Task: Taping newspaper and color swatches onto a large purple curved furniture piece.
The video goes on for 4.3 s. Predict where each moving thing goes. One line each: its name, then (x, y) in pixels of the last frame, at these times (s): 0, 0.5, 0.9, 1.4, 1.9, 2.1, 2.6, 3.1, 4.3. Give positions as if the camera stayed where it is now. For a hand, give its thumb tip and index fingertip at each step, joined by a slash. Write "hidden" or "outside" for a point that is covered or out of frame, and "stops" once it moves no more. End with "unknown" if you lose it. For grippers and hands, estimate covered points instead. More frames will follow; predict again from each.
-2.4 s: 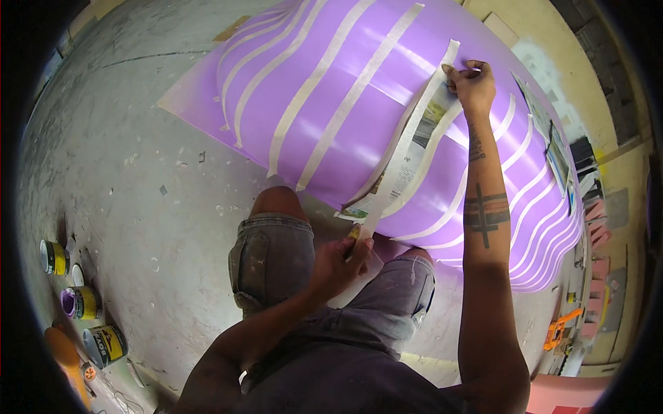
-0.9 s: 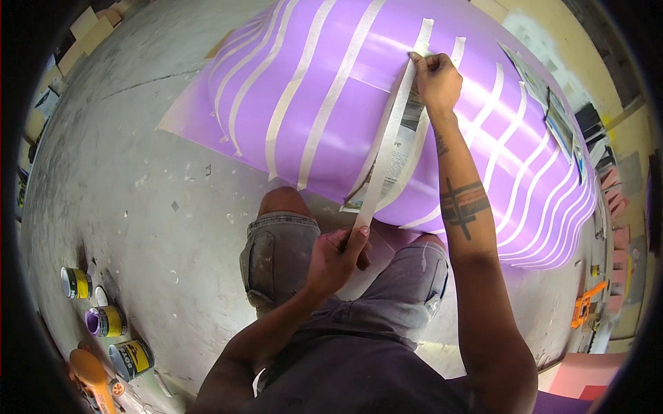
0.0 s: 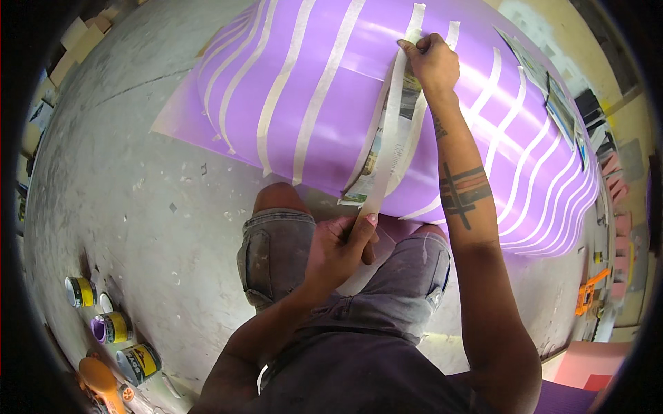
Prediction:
left hand: (374, 219)/(374, 241) (380, 218)/(384, 232) (382, 212)/(385, 230) (378, 204)/(378, 230) (378, 202)/(376, 228) (373, 202)/(374, 226) (372, 191)/(376, 220) (383, 198)/(384, 223) (376, 205)/(376, 229)
right hand: (398, 43)/(421, 50) (393, 55)/(415, 51) (393, 62)/(411, 60) (391, 66)/(406, 64) (388, 74)/(404, 72) (387, 75)/(403, 73) (385, 79)/(405, 81) (387, 81)/(400, 82) (386, 86)/(396, 83)

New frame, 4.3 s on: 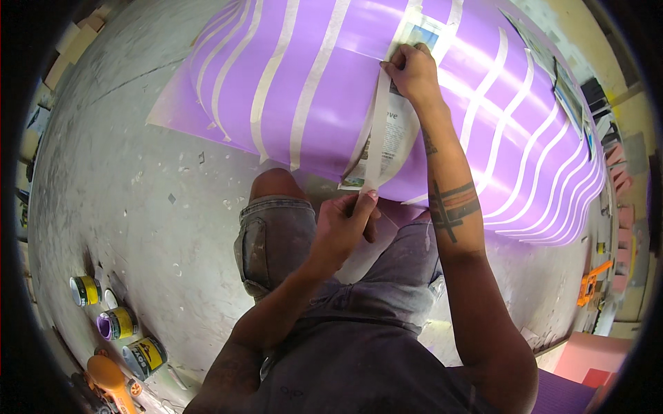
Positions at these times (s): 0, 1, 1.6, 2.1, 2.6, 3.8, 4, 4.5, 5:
left hand: (375, 192)/(375, 217) (377, 194)/(377, 218) (375, 194)/(380, 209) (378, 190)/(381, 212) (376, 191)/(376, 217) (356, 188)/(357, 212) (356, 182)/(357, 206) stops
right hand: (385, 66)/(396, 64) (374, 65)/(393, 63) (374, 70)/(394, 69) (380, 55)/(398, 59) (375, 72)/(393, 73) (373, 72)/(391, 73) (374, 76)/(391, 77) (356, 151)/(368, 144) (374, 86)/(386, 89)

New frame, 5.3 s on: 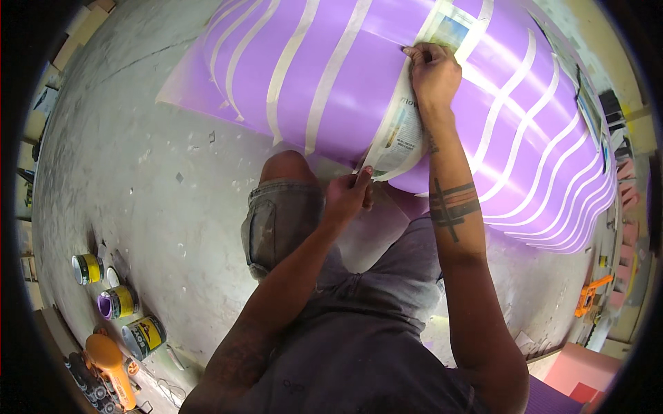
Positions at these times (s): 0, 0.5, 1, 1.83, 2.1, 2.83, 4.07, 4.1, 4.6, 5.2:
long strip of masking tape: (402, 85) (405, 82) (402, 90) (402, 90) (400, 89) (407, 88) (416, 99) (412, 97) (388, 99) (388, 98)
left hand: (372, 168)/(369, 193) (369, 168)/(372, 189) (372, 165)/(371, 186) (364, 175)/(369, 193) (360, 169)/(361, 188) (367, 171)/(349, 178) (359, 172)/(352, 174) (365, 175)/(358, 175) (345, 172)/(348, 169) (363, 186)/(357, 177)
right hand: (408, 47)/(419, 50) (394, 111)/(405, 110) (375, 157)/(382, 150) (371, 156)/(379, 153) (370, 160)/(376, 157) (364, 168)/(368, 170) (362, 172)/(366, 170) (366, 174)/(370, 171) (353, 175)/(355, 169) (363, 183)/(363, 176)

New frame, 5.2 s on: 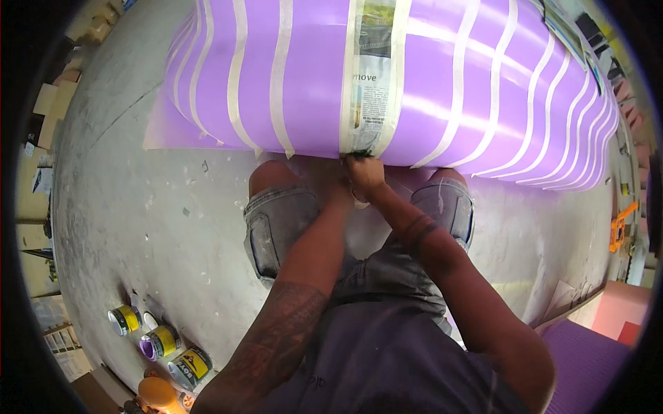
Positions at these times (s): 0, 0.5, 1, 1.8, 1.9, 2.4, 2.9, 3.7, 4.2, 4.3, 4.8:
long strip of masking tape: (348, 75) (343, 82) (310, 68) (325, 75) (321, 69) (331, 73) (313, 68) (339, 75) (337, 76) (312, 69) (333, 72)
left hand: (353, 169)/(345, 162) (336, 180)/(332, 184) (318, 165)/(322, 164) (333, 159)/(340, 160) (329, 163)/(336, 163) (339, 162)/(337, 157) (332, 173)/(324, 166) (346, 158)/(350, 160) (341, 158)/(347, 158) (328, 152)/(331, 151) (346, 160)/(346, 163)
right hand: (350, 166)/(348, 160) (353, 181)/(355, 179) (329, 175)/(342, 188) (353, 180)/(362, 181) (355, 181)/(363, 180) (359, 165)/(365, 169) (344, 161)/(354, 168) (357, 164)/(365, 167) (356, 160)/(362, 167) (339, 157)/(347, 162) (359, 159)/(362, 161)

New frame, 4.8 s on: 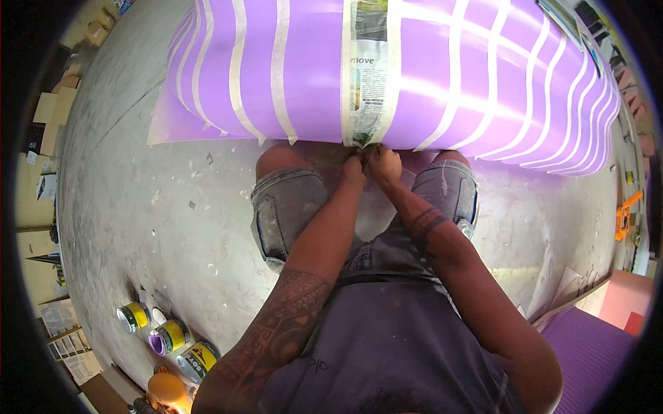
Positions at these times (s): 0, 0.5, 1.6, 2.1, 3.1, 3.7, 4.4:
left hand: (358, 149)/(358, 153) (369, 150)/(363, 148) (371, 153)/(366, 150) (369, 164)/(361, 156) (370, 162)/(367, 161) (362, 164)/(355, 155) (351, 153)/(349, 151)
right hand: (370, 147)/(374, 150) (373, 147)/(377, 151) (369, 163)/(382, 172) (360, 164)/(370, 166) (369, 172)/(377, 170) (365, 165)/(370, 162) (368, 158)/(378, 159)

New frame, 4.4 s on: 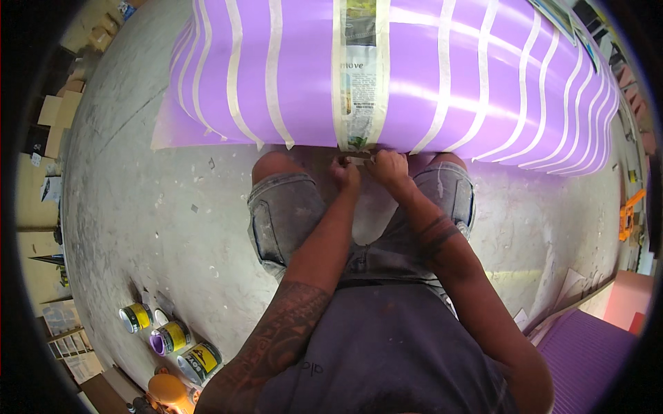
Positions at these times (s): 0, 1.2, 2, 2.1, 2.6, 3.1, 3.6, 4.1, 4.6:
left hand: (349, 157)/(347, 155) (347, 151)/(343, 148) (335, 150)/(329, 153) (347, 149)/(340, 151) (355, 164)/(348, 153) (352, 149)/(350, 150) (356, 151)/(351, 151) (358, 147)/(342, 145) (350, 146)/(340, 149)
right hand: (365, 161)/(375, 162) (365, 151)/(373, 160) stops

